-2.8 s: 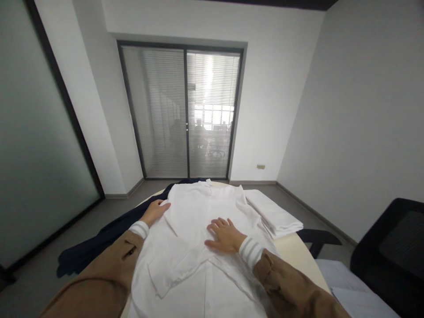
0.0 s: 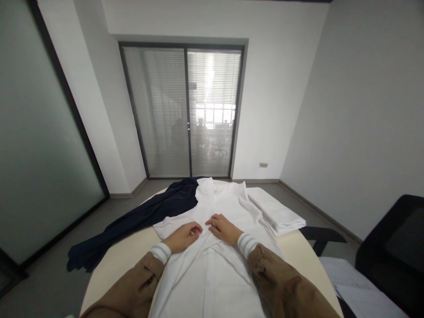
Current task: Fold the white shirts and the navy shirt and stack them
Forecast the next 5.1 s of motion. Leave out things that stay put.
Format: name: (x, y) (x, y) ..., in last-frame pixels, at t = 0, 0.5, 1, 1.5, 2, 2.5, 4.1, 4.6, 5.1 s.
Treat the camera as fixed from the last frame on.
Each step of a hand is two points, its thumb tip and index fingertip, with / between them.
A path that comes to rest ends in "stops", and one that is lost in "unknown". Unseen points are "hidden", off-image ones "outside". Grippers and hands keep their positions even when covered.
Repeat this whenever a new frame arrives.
white button-up shirt: (213, 247) (213, 247) (212, 246) (214, 247) (218, 247) (217, 245) (217, 236) (211, 241) (212, 242)
left hand: (197, 237)/(202, 234) (189, 235)/(195, 234) (194, 238)/(200, 236) (201, 257)/(206, 242) (205, 257)/(212, 242) (206, 309)/(214, 282) (233, 274)/(239, 248) (241, 271)/(258, 253) (243, 268)/(248, 264)
right hand: (210, 229)/(205, 226) (194, 255)/(189, 249) (190, 271)/(184, 247) outside/(191, 317) (245, 215)/(247, 216) (254, 214)/(256, 215) (233, 199)/(235, 192) (231, 221)/(229, 219) (230, 224)/(224, 221)

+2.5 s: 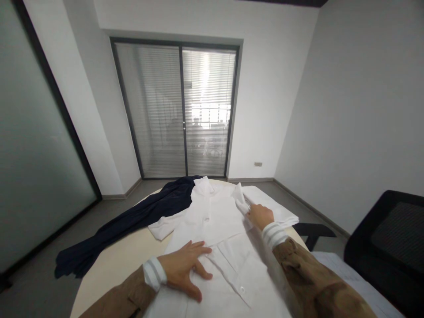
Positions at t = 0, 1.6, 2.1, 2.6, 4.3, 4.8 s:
white button-up shirt: (213, 244) (213, 236) (207, 241) (208, 241) (205, 246) (205, 248)
left hand: (203, 309)/(210, 281) (229, 273)/(235, 246) (237, 269)/(253, 251) (239, 266)/(243, 262) unknown
right hand: (250, 213)/(252, 213) (229, 198)/(231, 191) (227, 220)/(225, 218) (226, 223)/(220, 220) (214, 216)/(212, 214) (216, 216)/(216, 210)

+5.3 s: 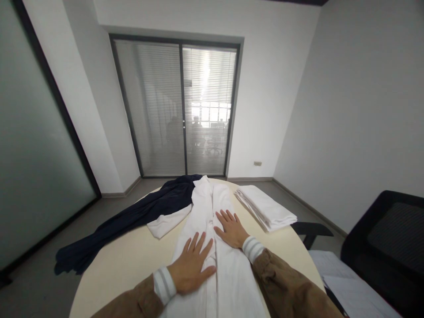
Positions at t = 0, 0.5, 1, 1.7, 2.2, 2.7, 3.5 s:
white button-up shirt: (209, 244) (212, 243) (211, 241) (211, 235) (210, 229) (211, 226) (212, 249)
left hand: (214, 270)/(213, 242) (210, 234)/(211, 221) (205, 219)/(205, 224) (195, 205)/(196, 200) (197, 198)/(198, 194) (198, 189)/(194, 185) (193, 216)/(194, 218)
right hand: (215, 228)/(216, 213) (216, 238)/(216, 219) (215, 237)/(213, 218) (225, 207)/(227, 196) unknown

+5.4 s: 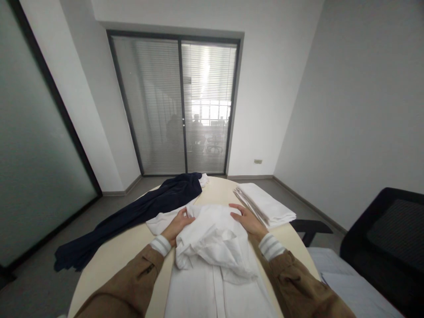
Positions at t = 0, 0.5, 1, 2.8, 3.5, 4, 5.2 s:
white button-up shirt: (214, 254) (216, 254) (216, 261) (218, 241) (219, 244) (219, 246) (217, 235)
left hand: (197, 217)/(190, 207) (193, 220)/(198, 211) (195, 221)/(191, 209) (198, 225)/(192, 211) (194, 248)/(195, 220) (196, 245)/(197, 220) (189, 229)/(193, 231)
right hand: (230, 213)/(228, 206) (234, 209)/(232, 209) (232, 218)/(230, 208) (237, 221)/(240, 202) (240, 234)/(234, 212) (240, 234)/(235, 211) (246, 248)/(239, 239)

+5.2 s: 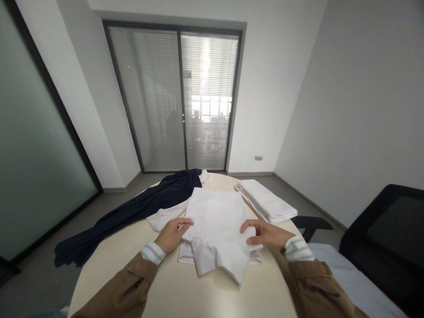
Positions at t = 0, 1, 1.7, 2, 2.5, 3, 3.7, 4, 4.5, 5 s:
white button-up shirt: (218, 230) (220, 227) (220, 225) (218, 224) (218, 226) (218, 228) (217, 233) (216, 235) (215, 236) (212, 238)
left hand: (190, 224)/(194, 226) (203, 244)/(200, 218) (201, 233)/(198, 216) (194, 228)/(194, 224) (197, 238)/(204, 226) (202, 249)/(205, 243) (203, 260)/(203, 252) (208, 283)/(202, 263) (207, 278)/(206, 267) (209, 250)/(211, 231)
right hand: (248, 243)/(240, 234) (245, 249)/(236, 222) (240, 235)/(236, 209) (238, 234)/(237, 222) (236, 251)/(229, 222) (230, 251)/(222, 244) (225, 270)/(222, 256) (222, 259)/(225, 259) (201, 210)/(206, 198) (203, 213)/(205, 203)

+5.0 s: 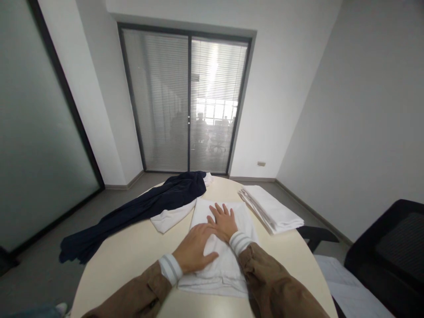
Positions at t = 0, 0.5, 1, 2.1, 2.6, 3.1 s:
white button-up shirt: (217, 245) (219, 246) (216, 255) (216, 252) (217, 252) (217, 243)
left hand: (215, 257)/(217, 237) (216, 273)/(224, 246) (210, 227)/(211, 211) (199, 220)/(197, 212) (206, 222)/(202, 212) unknown
right hand: (208, 218)/(210, 207) (221, 213)/(228, 205) (220, 219)/(228, 209) (224, 217)/(232, 208) (228, 216)/(233, 208) (237, 214)/(237, 208)

